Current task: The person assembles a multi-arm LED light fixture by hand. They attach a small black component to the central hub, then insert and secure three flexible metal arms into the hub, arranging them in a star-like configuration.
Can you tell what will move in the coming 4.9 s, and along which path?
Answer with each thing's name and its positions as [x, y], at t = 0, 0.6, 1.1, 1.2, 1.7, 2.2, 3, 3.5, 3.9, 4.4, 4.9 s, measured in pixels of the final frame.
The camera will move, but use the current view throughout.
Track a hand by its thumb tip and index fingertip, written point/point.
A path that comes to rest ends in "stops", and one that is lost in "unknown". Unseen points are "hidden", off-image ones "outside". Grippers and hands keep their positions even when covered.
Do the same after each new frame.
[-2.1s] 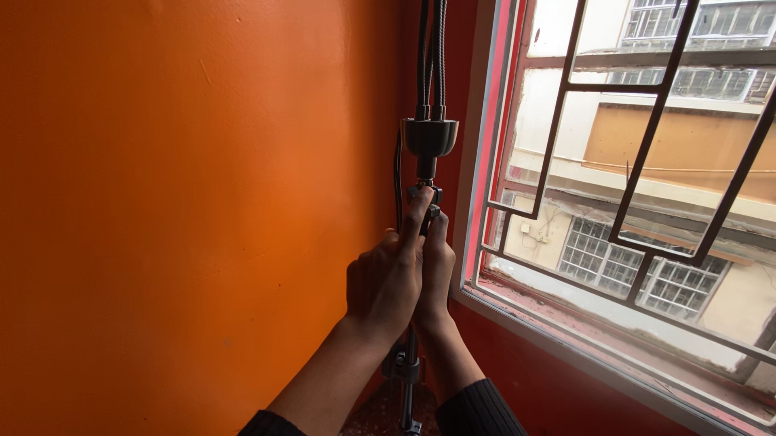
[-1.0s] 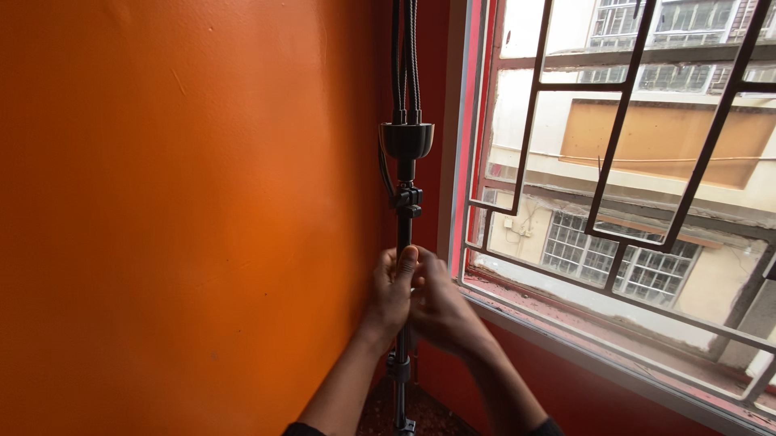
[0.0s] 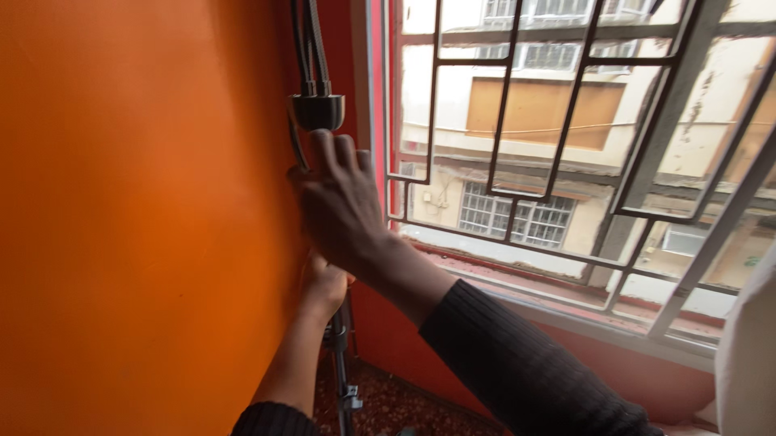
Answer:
black multi-arm light fixture on a stand: [319, 131] [319, 137] [323, 136] [324, 142] [332, 151] stops
left hand: [346, 236]/[337, 222] [350, 241]/[332, 222] [347, 243]/[338, 236] [351, 241]/[340, 232] [366, 258]/[348, 237] [344, 238]/[353, 244] [348, 235]/[335, 218] [346, 238]/[353, 244] [350, 238]/[359, 238] [346, 234]/[360, 251] [317, 227]/[325, 238]
right hand: [307, 192]/[297, 177] [304, 190]/[306, 173] [317, 183]/[319, 171] [311, 193]/[311, 182] [308, 234]/[303, 230] [328, 195]/[319, 178] [318, 201]/[310, 186] [323, 192]/[314, 180] [320, 190]/[315, 170] [329, 194]/[322, 177] [344, 182]/[360, 153]

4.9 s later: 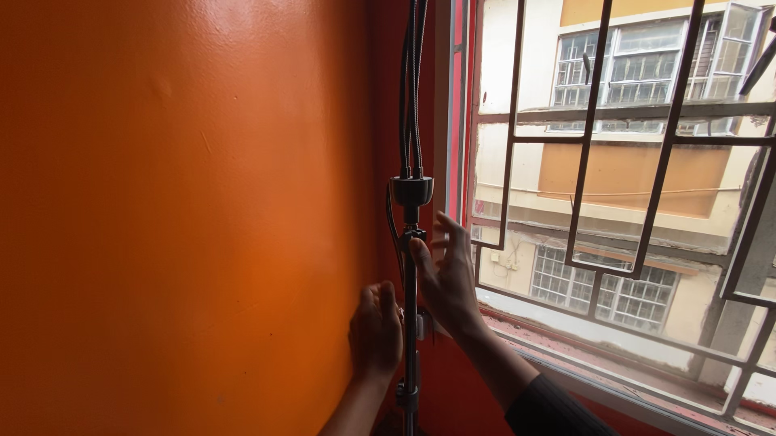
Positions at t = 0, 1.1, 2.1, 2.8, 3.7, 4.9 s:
small black wing knob: hidden [415, 246] [399, 247] [402, 272] hidden hidden
left hand: [386, 285]/[391, 295] [406, 235]/[421, 262] [392, 247]/[403, 242] [391, 260]/[407, 258] [420, 243]/[412, 249] [422, 221]/[411, 231]
right hand: [417, 245]/[434, 219] [418, 285]/[406, 296] [419, 281]/[407, 300] [419, 281]/[405, 295] [417, 284]/[405, 300] [424, 247]/[425, 242]

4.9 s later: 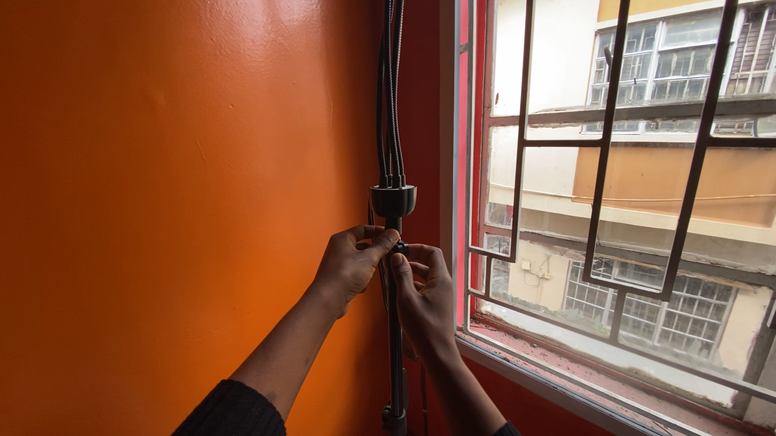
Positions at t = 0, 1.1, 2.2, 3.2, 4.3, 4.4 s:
left hand: [395, 231]/[389, 240] [408, 229]/[408, 235] [409, 226]/[407, 236] [411, 221]/[410, 221] stops

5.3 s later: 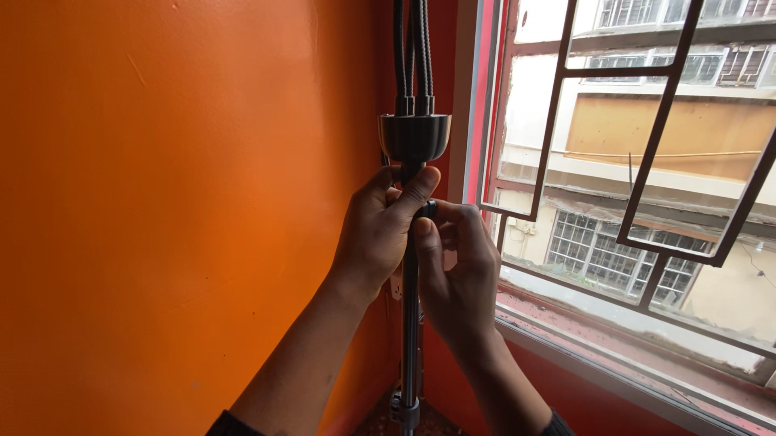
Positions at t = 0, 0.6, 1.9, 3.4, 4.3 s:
small black wing knob: hidden hidden [462, 408] outside outside
left hand: [430, 172]/[431, 177] [413, 237]/[431, 271] [398, 372]/[414, 378] [402, 432]/outside outside
right hand: [421, 222]/[427, 216] [454, 259]/[457, 248] [465, 391]/[457, 387] outside outside

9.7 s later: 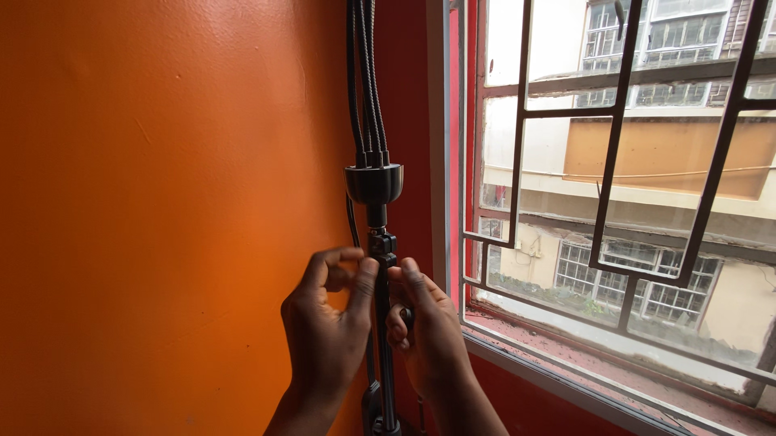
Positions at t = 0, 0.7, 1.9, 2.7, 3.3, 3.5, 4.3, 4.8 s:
small black wing knob: [406, 317] [397, 320] [362, 248] [367, 251] stops
left hand: [365, 264]/[357, 259] [405, 339]/[403, 304] [362, 256]/[362, 250] [368, 262]/[362, 250] [371, 263]/[369, 245] [370, 265]/[368, 243] [368, 267]/[348, 246] [373, 271]/[376, 265]
right hand: [410, 265]/[384, 278] [449, 284]/[406, 268] [371, 271]/[376, 252] [371, 278]/[390, 265] stops

